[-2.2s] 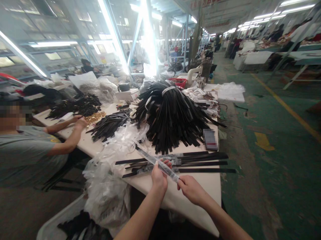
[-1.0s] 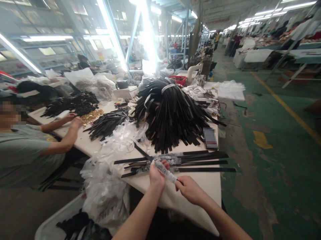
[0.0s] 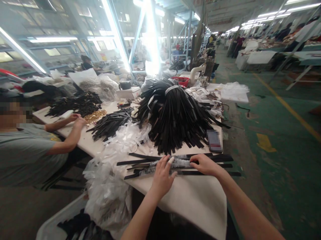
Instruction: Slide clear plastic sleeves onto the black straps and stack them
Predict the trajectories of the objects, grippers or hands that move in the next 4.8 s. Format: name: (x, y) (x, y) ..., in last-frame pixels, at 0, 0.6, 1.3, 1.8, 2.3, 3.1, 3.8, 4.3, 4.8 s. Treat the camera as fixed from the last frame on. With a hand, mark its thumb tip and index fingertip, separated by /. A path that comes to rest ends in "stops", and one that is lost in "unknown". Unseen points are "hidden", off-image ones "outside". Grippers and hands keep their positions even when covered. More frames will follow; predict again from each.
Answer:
black strap: hidden hidden (180, 125) (190, 163) (199, 182) (203, 185) (207, 189) (209, 188) (213, 192)
clear plastic sleeve: hidden hidden hidden (143, 149) (160, 163) (159, 164) (155, 167) (158, 168) (154, 167)
left hand: (175, 172)/(175, 162) (164, 171)/(168, 162) (158, 176)/(158, 165) (152, 152)/(149, 153) (162, 166)/(161, 164) (164, 171)/(164, 172) (163, 174)/(162, 174) (161, 174)/(165, 177) (166, 176)/(166, 178)
right hand: (191, 165)/(191, 167) (197, 164)/(196, 165) (184, 146)/(184, 139) (193, 209)/(192, 210) (168, 167)/(167, 170) (168, 176)/(170, 176) (165, 177)/(168, 176) (165, 176)/(165, 174) (169, 171)/(169, 172)

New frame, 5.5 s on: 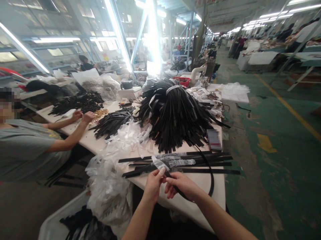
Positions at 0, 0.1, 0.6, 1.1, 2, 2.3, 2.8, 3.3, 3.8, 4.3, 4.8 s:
black strap: (211, 192) (200, 184) (189, 186) (185, 185) (188, 187) (186, 186) (187, 190) (177, 185) (179, 180) stops
clear plastic sleeve: (159, 163) (146, 160) (146, 156) (154, 159) (156, 162) (159, 158) (162, 164) (151, 163) (156, 164) (162, 164) (164, 164)
left hand: (163, 167)/(164, 171) (153, 162)/(153, 164) (158, 167)/(159, 171) (158, 161)/(162, 162) (168, 174)/(176, 175) (178, 176)/(182, 177) (167, 164)/(174, 166) (166, 170)/(173, 175) (173, 172)/(177, 173) (168, 168)/(173, 167) (165, 166)/(168, 164)
right hand: (166, 180)/(165, 185) (166, 181)/(166, 186) (171, 179)/(170, 188) (173, 181)/(173, 188) (177, 185)/(179, 196) (179, 183)/(180, 195) (177, 185)/(179, 197) (175, 187)/(177, 199) (177, 181)/(180, 194) (178, 181)/(180, 192) (179, 181)/(180, 190)

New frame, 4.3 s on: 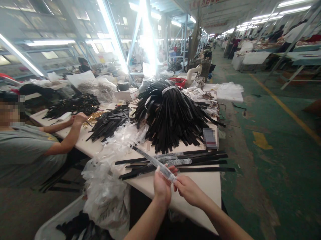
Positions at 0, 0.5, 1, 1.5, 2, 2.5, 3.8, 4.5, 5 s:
black strap: (175, 180) (175, 180) (174, 178) (174, 176) (172, 178) (166, 162) (172, 161) (176, 163) (176, 163)
clear plastic sleeve: (158, 165) (160, 165) (165, 168) (167, 171) (169, 178) (166, 162) (172, 162) (182, 164) (182, 164)
black strap: hidden hidden hidden hidden hidden hidden hidden (172, 127) (166, 129)
left hand: (163, 168)/(169, 167) (161, 167)/(163, 165) (166, 168)/(168, 166) (165, 168)/(168, 166) (159, 175)/(162, 171) (135, 164)/(138, 167) (161, 172)/(162, 154) (161, 166)/(165, 154) (144, 155)/(144, 151)
right hand: (174, 181)/(175, 191) (175, 181)/(176, 190) (175, 180)/(176, 189) (176, 181)/(178, 190) (181, 184)/(183, 193) (185, 163)/(188, 168) (188, 169)/(185, 151) (174, 139)/(175, 139) (173, 142)/(172, 142)

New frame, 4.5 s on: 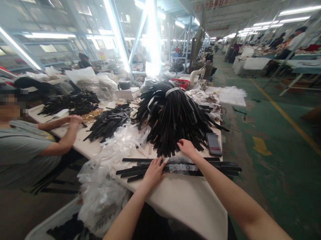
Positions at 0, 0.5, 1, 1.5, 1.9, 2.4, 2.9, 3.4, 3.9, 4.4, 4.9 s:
black strap: (177, 130) (170, 132) (183, 163) (181, 168) (183, 173) (184, 172) (182, 178) (182, 177) (183, 176) (185, 180) (192, 190)
clear plastic sleeve: hidden hidden (146, 132) (149, 146) (155, 161) (165, 171) (161, 168) (164, 169) (167, 166) (158, 162) (153, 163)
left hand: (164, 172)/(169, 159) (147, 160)/(147, 156) (148, 135)/(146, 136) (154, 150)/(152, 152) (154, 150)/(153, 152) (164, 168)/(166, 169) (162, 167)/(163, 169) (167, 169)/(168, 172) (174, 176)/(175, 179) (164, 174)/(168, 175) (163, 179)/(165, 176)
right hand: (179, 143)/(179, 143) (179, 147)/(177, 146) (219, 216)/(217, 214) (165, 173)/(167, 170) (164, 180)/(163, 186) (167, 176)/(167, 183) (173, 185)/(170, 194) (170, 182)/(167, 192) (168, 182)/(166, 191) (168, 186)/(167, 197) (171, 195)/(172, 206)

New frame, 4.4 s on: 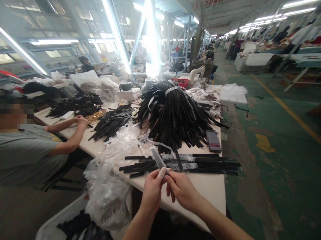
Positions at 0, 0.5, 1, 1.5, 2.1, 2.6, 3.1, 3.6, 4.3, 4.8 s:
black strap: (182, 172) (187, 180) (187, 184) (185, 192) (183, 199) (180, 188) (180, 190) (177, 184) (174, 179) (172, 182)
clear plastic sleeve: (156, 157) (151, 157) (161, 164) (147, 155) (153, 153) (156, 156) (165, 171) (168, 174) (172, 178) (168, 173)
left hand: (162, 167)/(165, 168) (161, 171)/(163, 169) (158, 160)/(163, 162) (156, 166)/(162, 169) (169, 170)/(174, 173) (168, 167)/(175, 169) (164, 167)/(170, 166) (163, 164)/(168, 163) (162, 166)/(164, 166) (175, 171)/(178, 176)
right hand: (165, 178)/(165, 188) (168, 186)/(169, 195) (169, 182)/(169, 192) (170, 187)/(171, 197) (173, 180)/(172, 191) (174, 182)/(174, 192) (177, 190)/(177, 201) (179, 187)/(179, 197) (187, 188)/(187, 197) (186, 186)/(185, 191)

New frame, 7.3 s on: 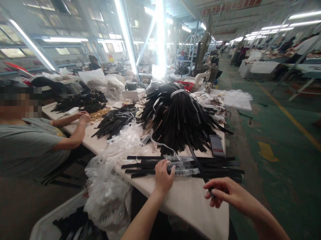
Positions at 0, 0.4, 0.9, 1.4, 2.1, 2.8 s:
black strap: (196, 159) (197, 152) (198, 157) (198, 168) (198, 167) (203, 166)
clear plastic sleeve: (162, 145) (164, 143) (170, 153) (174, 161) stops
left hand: (174, 167)/(172, 163) (179, 156)/(179, 159) (177, 159)/(180, 162) (173, 156)/(174, 159) (172, 157)/(174, 158) (179, 158)/(183, 161)
right hand: (212, 191)/(205, 189) (207, 178)/(203, 180) (179, 163)/(180, 166) (182, 168)/(179, 170) (190, 176)/(186, 186) (190, 171)/(189, 181)

